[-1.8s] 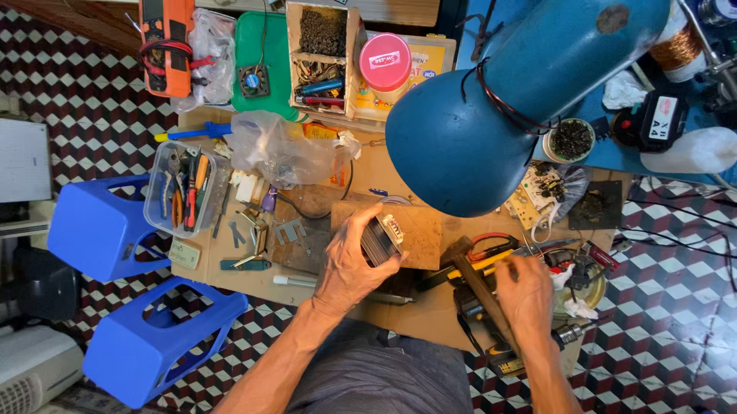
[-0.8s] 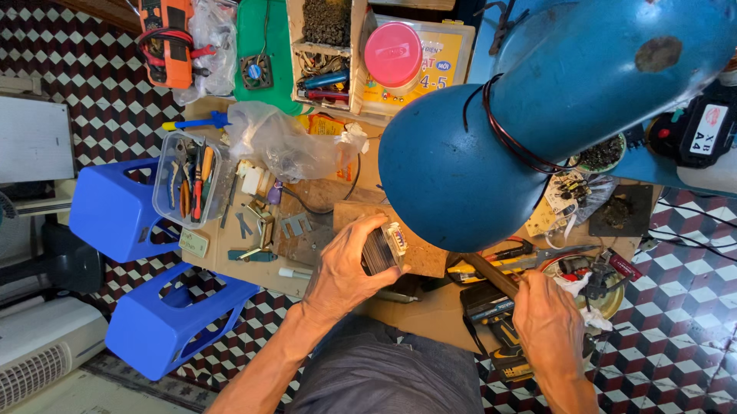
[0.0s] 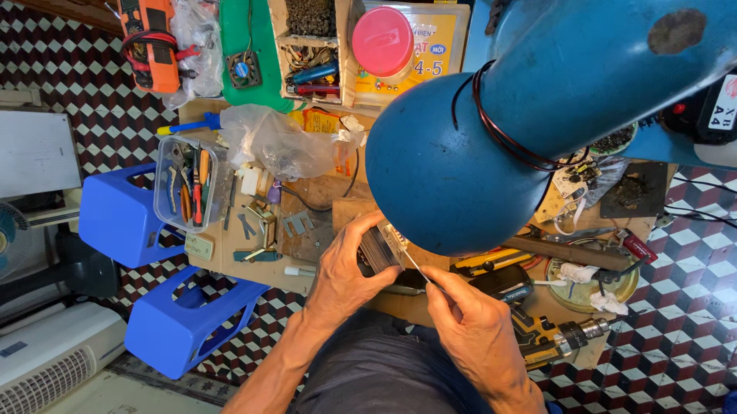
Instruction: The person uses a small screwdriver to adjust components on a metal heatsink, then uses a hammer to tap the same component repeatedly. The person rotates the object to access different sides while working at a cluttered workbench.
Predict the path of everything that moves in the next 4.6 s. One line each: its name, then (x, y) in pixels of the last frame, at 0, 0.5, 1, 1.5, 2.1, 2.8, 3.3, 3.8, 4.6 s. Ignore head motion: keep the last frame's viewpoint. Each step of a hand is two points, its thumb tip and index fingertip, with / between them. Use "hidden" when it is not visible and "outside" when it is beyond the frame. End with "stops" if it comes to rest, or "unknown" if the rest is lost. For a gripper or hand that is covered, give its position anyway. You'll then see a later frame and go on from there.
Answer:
small thin screwdriver: (431, 282) (430, 278) (439, 284) (428, 280) (424, 275) (422, 273) (421, 271) (417, 262) (420, 261)
left hand: (396, 267)/(376, 215) (381, 255)/(376, 214) (368, 236)/(377, 223) (369, 225)/(373, 217) (368, 225)/(374, 219) (368, 224)/(375, 218) (367, 234)/(379, 205) (392, 269)/(368, 188) (398, 267)/(365, 189)
right hand: (431, 292)/(428, 263) (438, 291)/(434, 267) (445, 295)/(443, 271) (435, 292)/(433, 269) (433, 291)/(432, 265) (431, 293)/(430, 269) (430, 294)/(428, 265) (425, 304)/(421, 266) (430, 289)/(424, 257)

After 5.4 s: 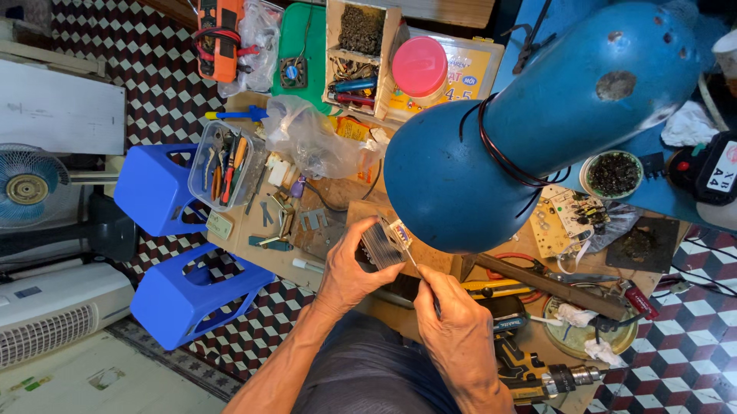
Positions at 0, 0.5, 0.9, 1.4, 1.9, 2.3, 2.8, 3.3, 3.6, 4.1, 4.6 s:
small laminated transformer (heatsink-like block): (385, 244) (381, 235) (381, 235) (381, 235) (381, 235) (381, 235) (381, 235) (393, 215) (394, 222) (382, 219) (378, 215)
small thin screwdriver: (423, 279) (534, 275) (475, 234) (455, 260) (438, 281) (427, 296) (487, 275) (462, 257) (438, 253) (427, 246) (423, 246)
dark flat metal plate: (322, 224) (322, 224) (322, 224) (341, 242) (341, 233) (347, 212) (325, 188) stops
rectangular wooden block: (419, 247) (419, 247) (419, 247) (419, 247) (409, 240) (425, 228) stops
left hand: (400, 264)/(375, 218) (321, 251)/(319, 234) (355, 249)/(384, 237) (330, 263)/(340, 268) (322, 249)/(326, 255) (347, 243)/(345, 249) (349, 252)/(330, 228) (400, 229)/(395, 179) (406, 238)/(396, 177) (414, 231)/(409, 201) (412, 229)/(402, 187)
right hand: (425, 284)/(424, 265) (530, 291)/(527, 275) (474, 247)/(465, 239) (423, 306)/(420, 309) (425, 289)/(424, 292) (437, 277)/(430, 281) (485, 289)/(475, 289) (457, 270)/(459, 248) (435, 258)/(434, 235) (428, 257)/(426, 232) (426, 256)/(424, 230)

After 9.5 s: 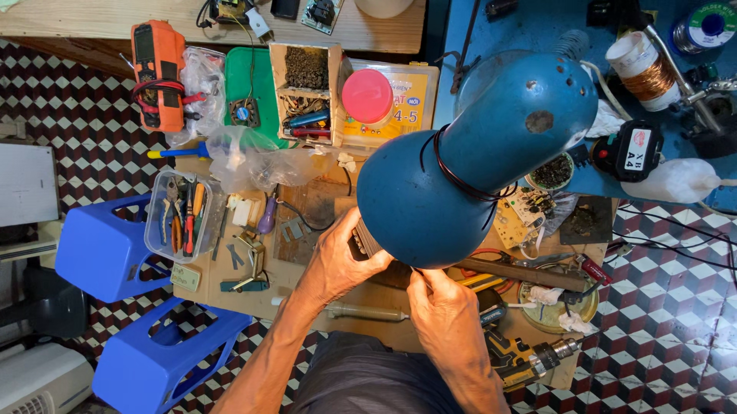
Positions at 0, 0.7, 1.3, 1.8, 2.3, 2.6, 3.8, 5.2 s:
right hand: (416, 274)/(411, 260) (406, 279)/(403, 255) (408, 274)/(406, 261) (412, 271)/(412, 269) (410, 273)/(410, 266) (407, 274)/(402, 262) (409, 284)/(401, 270) (413, 274)/(410, 280)

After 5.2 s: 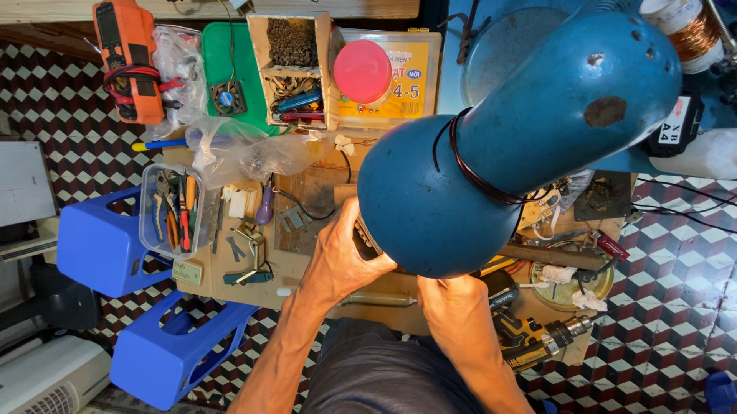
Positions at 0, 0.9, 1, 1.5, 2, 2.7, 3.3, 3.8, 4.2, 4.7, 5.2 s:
small laminated transformer (heatsink-like block): (365, 240) (366, 249) (362, 247) (380, 239) (394, 220) (394, 220) (394, 220) (396, 226) (394, 223) (384, 238) (372, 235)
small thin screwdriver: hidden hidden hidden (461, 289) (443, 286) (401, 313) (413, 298) (436, 275) (427, 264) (451, 283) hidden
thin metal lamination strip: hidden hidden hidden hidden (339, 256) (356, 304) (373, 275) hidden hidden hidden hidden
left hand: (405, 251)/(377, 199) (407, 253)/(374, 185) (405, 246)/(371, 185) (413, 249)/(383, 193) (348, 281)/(318, 244) (360, 309)/(378, 296) (371, 255)/(388, 270) (397, 261)/(379, 200) (406, 254)/(374, 196) (394, 264)/(383, 205) (379, 219)/(370, 198)
right hand: (424, 270)/(421, 276) (415, 273)/(418, 279) (422, 267)/(422, 301) (442, 276)/(437, 261) (451, 307)/(441, 288) (412, 340)/(402, 314) (432, 308)/(406, 306) (435, 285)/(436, 253) (426, 274)/(428, 245) (429, 267)/(425, 269) (426, 262)/(431, 270)

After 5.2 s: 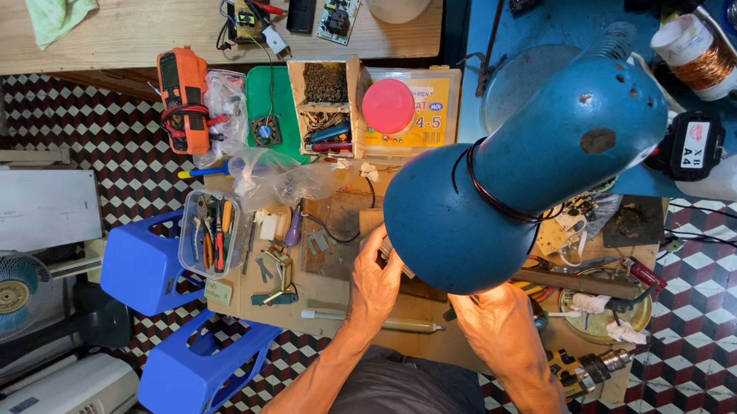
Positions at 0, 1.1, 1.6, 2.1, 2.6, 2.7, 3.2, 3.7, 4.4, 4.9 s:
small laminated transformer (heatsink-like block): (396, 256) (401, 252) (406, 253) (406, 253) (406, 252) (406, 253) (411, 252) (411, 252) (418, 252) (417, 253)
right hand: (451, 283)/(456, 290) (452, 279)/(455, 284) (454, 279)/(454, 274) (452, 281)/(452, 275) (452, 284)/(448, 274) (458, 283)/(458, 275) (464, 273)/(459, 267) (449, 275)/(437, 262) (453, 280)/(448, 274) (449, 278)/(429, 257)

